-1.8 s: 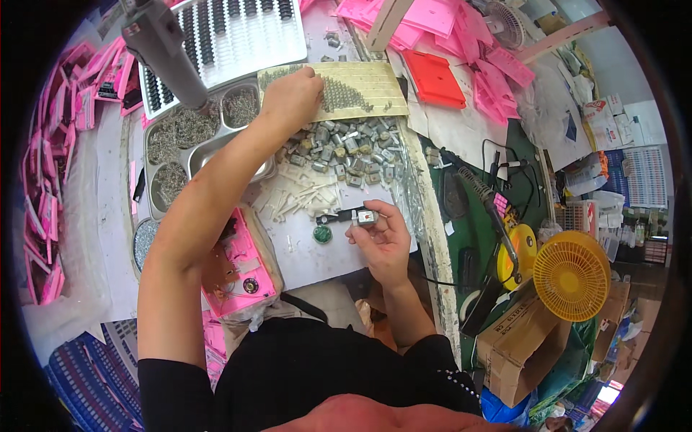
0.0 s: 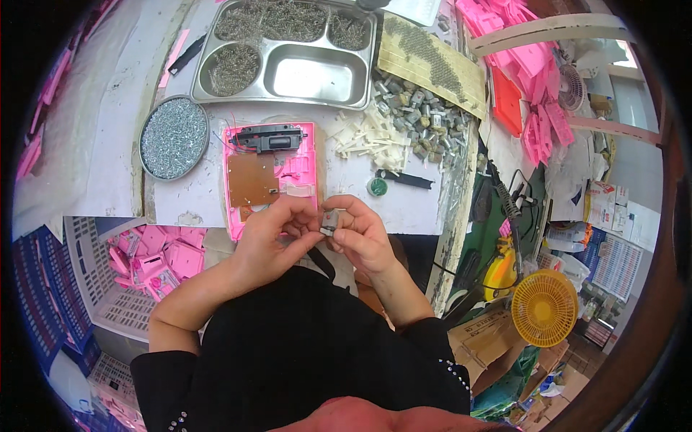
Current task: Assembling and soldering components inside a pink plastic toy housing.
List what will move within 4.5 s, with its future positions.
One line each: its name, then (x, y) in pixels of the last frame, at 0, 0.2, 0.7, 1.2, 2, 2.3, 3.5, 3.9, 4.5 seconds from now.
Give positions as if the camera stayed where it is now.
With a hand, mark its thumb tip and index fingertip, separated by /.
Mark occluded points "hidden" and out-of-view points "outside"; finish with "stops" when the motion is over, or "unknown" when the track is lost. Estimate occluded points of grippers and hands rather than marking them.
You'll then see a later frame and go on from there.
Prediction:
small silver motor: (330, 221) (333, 223) (334, 228) (311, 226) (335, 190) (306, 170) hidden hidden hidden
tiny metal motor shaft fitting: (323, 230) (321, 231) (324, 236) (306, 227) hidden hidden hidden hidden hidden
left hand: (315, 238)/(312, 214) (313, 240)/(309, 217) (317, 240)/(312, 222) (298, 234)/(294, 224) (250, 170)/(248, 162) (228, 154)/(217, 140) (236, 151)/(234, 143) (220, 171)/(217, 157) (274, 166)/(271, 161)
right hand: (333, 233)/(321, 201) (327, 237)/(327, 202) (327, 242)/(331, 206) (314, 237)/(317, 225) (337, 201)/(341, 186) (315, 178)/(313, 157) (252, 156)/(247, 140) (290, 170)/(290, 161) (292, 174)/(300, 166)

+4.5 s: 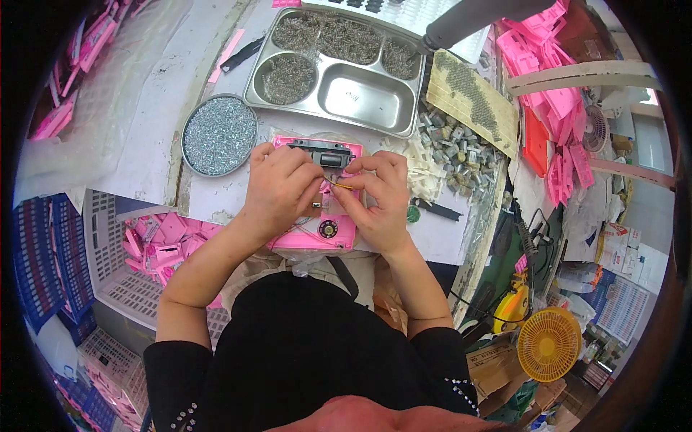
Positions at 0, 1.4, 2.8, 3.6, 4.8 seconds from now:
black-handled soldering iron: (523, 240) (523, 240) hidden (503, 278) (415, 231)
left hand: (319, 181)/(318, 175) (281, 166)/(273, 156) (318, 179)/(321, 175) (331, 189)/(330, 184) (332, 193)/(333, 187)
right hand: (336, 191)/(345, 185) (349, 182)/(353, 172) (384, 209)/(390, 199) (500, 298)/(502, 291) (379, 242)/(393, 231)

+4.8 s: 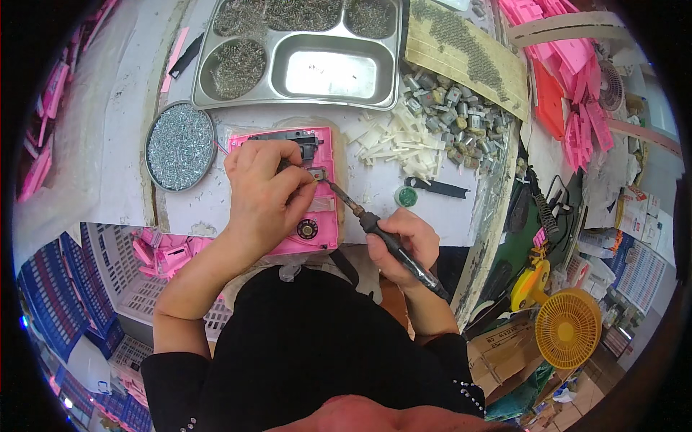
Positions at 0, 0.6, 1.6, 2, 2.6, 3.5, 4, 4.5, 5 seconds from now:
black-handled soldering iron: (391, 242) (398, 243) (394, 236) (396, 239) (397, 241) (396, 244) (380, 239) (391, 224) (315, 167)
left hand: (306, 187)/(304, 181) (307, 189)/(305, 180) (308, 180)/(312, 170) (309, 181)/(311, 172) (310, 178)/(310, 174) (234, 183)/(229, 169) (233, 159)/(229, 148) (250, 167)/(244, 161) (272, 162)/(272, 159)
right hand: (366, 237)/(382, 224) (374, 234)/(389, 219) (366, 229)/(382, 216) (369, 230)/(384, 216) (369, 229)/(384, 218) (381, 223)/(403, 209) (370, 216)/(392, 202) (372, 202)/(392, 183) (288, 175)/(297, 132)

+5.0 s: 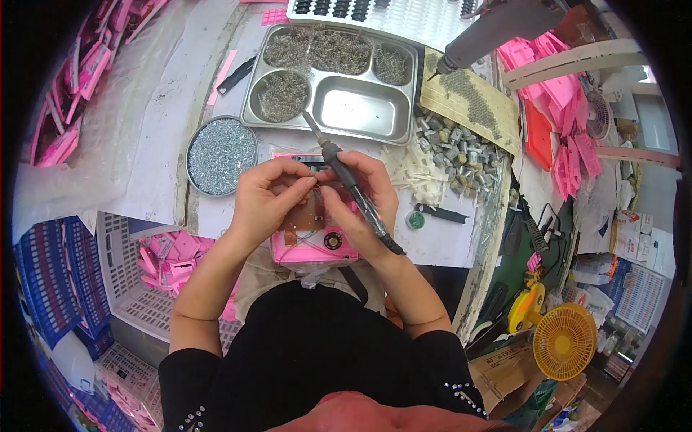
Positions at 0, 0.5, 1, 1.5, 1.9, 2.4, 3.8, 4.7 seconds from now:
black-handled soldering iron: (350, 184) (343, 183) (350, 193) (345, 185) (344, 186) (344, 212) (378, 238) (380, 236)
left hand: (309, 180)/(308, 178) (306, 190)/(304, 184) (304, 188)/(301, 183) (307, 183)/(310, 182) (310, 189)/(311, 190) (311, 187)/(306, 182) (313, 189)/(301, 190) (312, 188)/(302, 188)
right hand: (324, 191)/(336, 156) (322, 186)/(332, 160) (330, 193)/(341, 167) (322, 183)/(330, 155) (325, 184)/(333, 157) (331, 207)/(339, 192) (360, 234)/(368, 221) (363, 229)/(369, 218)

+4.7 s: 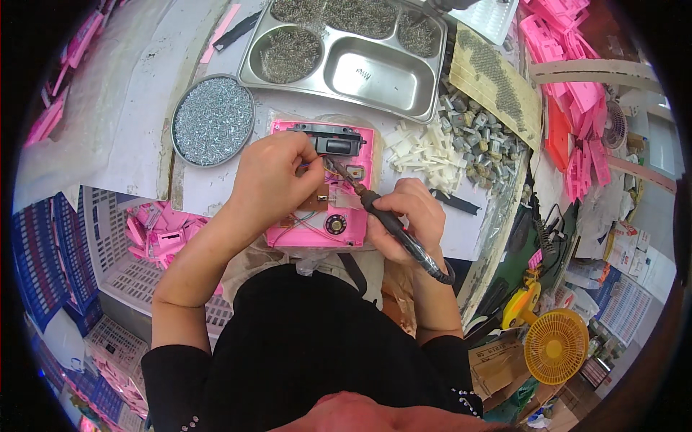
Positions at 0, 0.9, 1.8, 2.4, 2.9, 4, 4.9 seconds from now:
black-handled soldering iron: (391, 224) (394, 226) (434, 236) (441, 239) (354, 230) (423, 255) (412, 247)
left hand: (315, 162)/(305, 162) (318, 161)/(306, 163) (325, 189)/(322, 169) (334, 194)/(337, 186) (325, 202)/(329, 196) (323, 211)/(325, 204) (327, 211)/(326, 207)
right hand: (372, 214)/(381, 203) (375, 215)/(385, 205) (408, 224)/(423, 214) (408, 236)/(427, 215) (331, 230)/(336, 206) (396, 257)/(401, 238) (387, 251)/(393, 235)

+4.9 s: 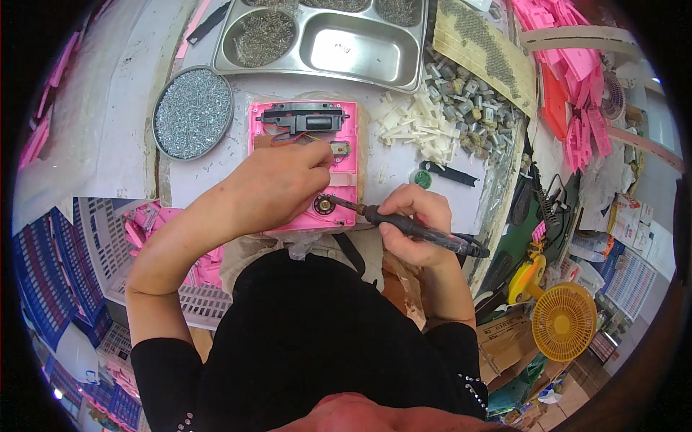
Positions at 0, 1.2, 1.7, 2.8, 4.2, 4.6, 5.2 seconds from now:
black-handled soldering iron: (404, 224) (411, 231) (441, 240) (550, 216) stops
left hand: (316, 191)/(314, 187) (318, 194)/(318, 187) (311, 193)/(312, 185) (293, 218)/(314, 188) (311, 194)/(332, 171) (314, 171)/(333, 150) (322, 171)/(342, 149)
right hand: (382, 229)/(387, 212) (385, 235)/(389, 217) (419, 240)/(426, 223) (478, 227)/(485, 214) (350, 155)/(363, 151) (349, 150)/(362, 153) (359, 157)/(361, 148)

